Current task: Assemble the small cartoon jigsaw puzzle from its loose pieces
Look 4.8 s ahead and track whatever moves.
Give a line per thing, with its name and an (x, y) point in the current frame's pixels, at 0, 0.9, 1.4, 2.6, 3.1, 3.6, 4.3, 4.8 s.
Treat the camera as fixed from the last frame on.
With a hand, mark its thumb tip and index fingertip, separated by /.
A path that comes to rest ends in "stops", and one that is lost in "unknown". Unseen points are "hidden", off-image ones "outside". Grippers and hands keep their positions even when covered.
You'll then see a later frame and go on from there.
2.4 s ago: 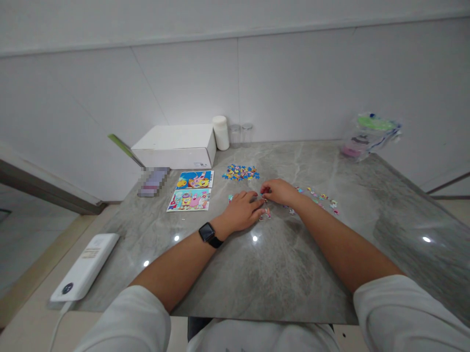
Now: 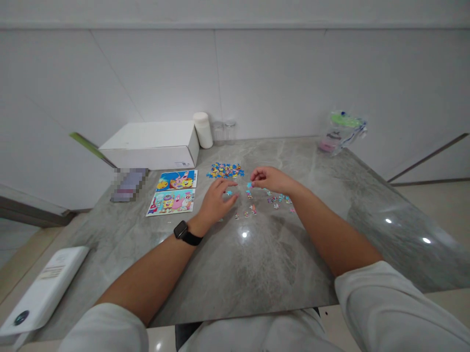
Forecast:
light blue puzzle piece: (249, 185) (241, 194) (240, 195) (247, 192) stops
left hand: (237, 194)/(238, 186) (241, 199)/(242, 192) (240, 198)/(239, 193) (245, 194)/(243, 191) (244, 195)/(245, 190) (244, 197)/(247, 196) (241, 195)/(247, 190) (245, 184)/(250, 181)
right hand: (252, 187)/(252, 182) (243, 195)/(243, 190) (242, 195)/(241, 190) (250, 198)/(249, 192) (251, 198)/(249, 191) (250, 198)/(248, 192) (250, 198)/(248, 191) (272, 163)/(270, 156)

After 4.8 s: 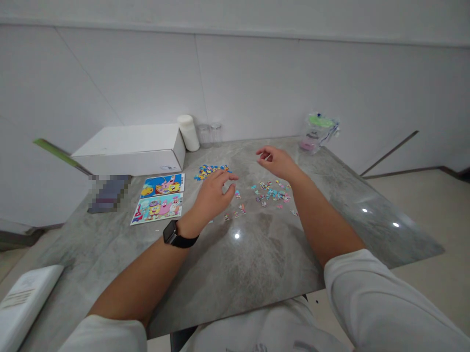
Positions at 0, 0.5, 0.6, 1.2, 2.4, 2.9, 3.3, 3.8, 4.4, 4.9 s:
left hand: (232, 185)/(237, 181) (228, 188)/(233, 183) (225, 193)/(230, 189) (206, 210)/(207, 206) (209, 213)/(211, 208) (209, 213)/(212, 208) (210, 214)/(213, 209) (211, 215)/(214, 210) (212, 217)/(215, 212) (214, 217)/(217, 213)
right hand: (258, 162)/(255, 157) (275, 183)/(273, 182) (277, 185)/(274, 184) (286, 195)/(282, 193) (279, 194)/(276, 192) (280, 195)/(280, 194) (274, 188)/(276, 186) (269, 189)/(268, 187) (265, 191)/(267, 189) (259, 195)/(263, 191)

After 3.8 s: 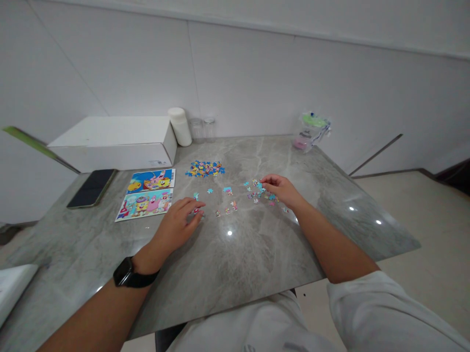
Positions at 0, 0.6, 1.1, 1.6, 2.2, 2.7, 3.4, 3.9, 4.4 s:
turquoise puzzle piece: hidden (258, 186) (252, 189) (232, 183) (218, 182) (216, 183) (218, 191) stops
left hand: (201, 212)/(205, 207) (203, 213)/(206, 209) (204, 214)/(208, 210) (208, 189)/(209, 186) (215, 187)/(215, 190) (214, 185)/(214, 189) (208, 191)/(210, 190) stops
right hand: (261, 186)/(261, 184) (258, 188)/(260, 186) (251, 192)/(255, 188) (233, 181)/(232, 175) (217, 187)/(215, 180) (217, 187)/(215, 181) (222, 185)/(218, 184) (220, 191)/(218, 190) (224, 179)/(220, 178)

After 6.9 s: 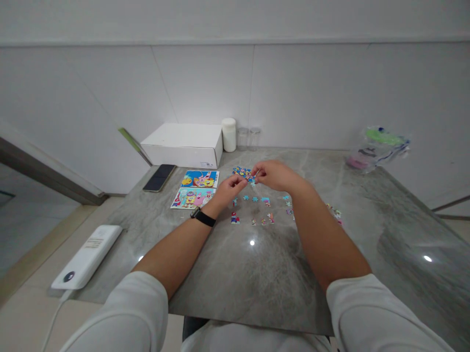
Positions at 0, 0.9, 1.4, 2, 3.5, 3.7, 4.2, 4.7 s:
light blue patterned puzzle piece: (251, 179) (247, 183) (245, 183) (238, 196) stops
left hand: (246, 181)/(245, 187) (249, 185)/(244, 190) (241, 185)/(240, 187) (233, 203)/(232, 200) stops
right hand: (257, 180)/(252, 178) (249, 183)/(248, 184) (248, 186)/(248, 187) (239, 194)/(239, 195) (239, 197)/(239, 197) stops

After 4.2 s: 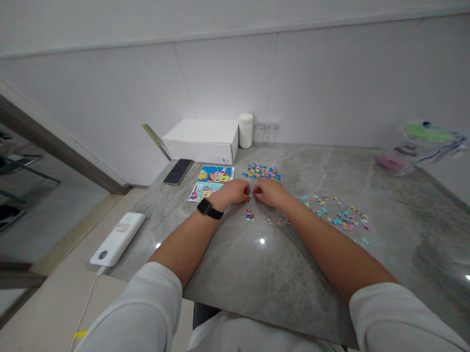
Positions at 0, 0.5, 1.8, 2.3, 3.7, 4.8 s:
left hand: (248, 198)/(247, 195) (248, 198)/(247, 195) (249, 199)/(247, 195) (249, 199)/(248, 195) (250, 191)/(251, 191) (259, 192)/(257, 195)
right hand: (255, 195)/(255, 194) (255, 198)/(254, 195) (264, 192)/(263, 190) (261, 196)/(259, 194) (276, 171)/(274, 172) (326, 195)/(321, 192)

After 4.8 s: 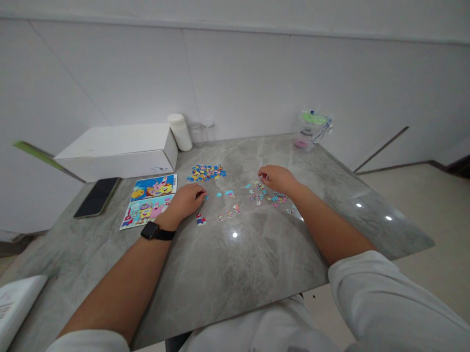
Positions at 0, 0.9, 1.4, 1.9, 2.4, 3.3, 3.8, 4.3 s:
small blue puzzle piece: hidden (265, 188) (245, 164) (215, 172) (209, 191) (210, 196) (209, 197) hidden
left hand: (206, 194)/(206, 197) (200, 185)/(201, 187) (200, 185)/(201, 187) (201, 187)/(203, 188) (203, 193)/(205, 192) (204, 197)/(205, 197) stops
right hand: (263, 179)/(259, 178) (271, 194)/(267, 192) (244, 166)/(250, 164) (216, 174)/(218, 173) (213, 190)/(211, 190) (211, 197)/(211, 194) (211, 199)/(209, 196) (210, 199)/(208, 197)

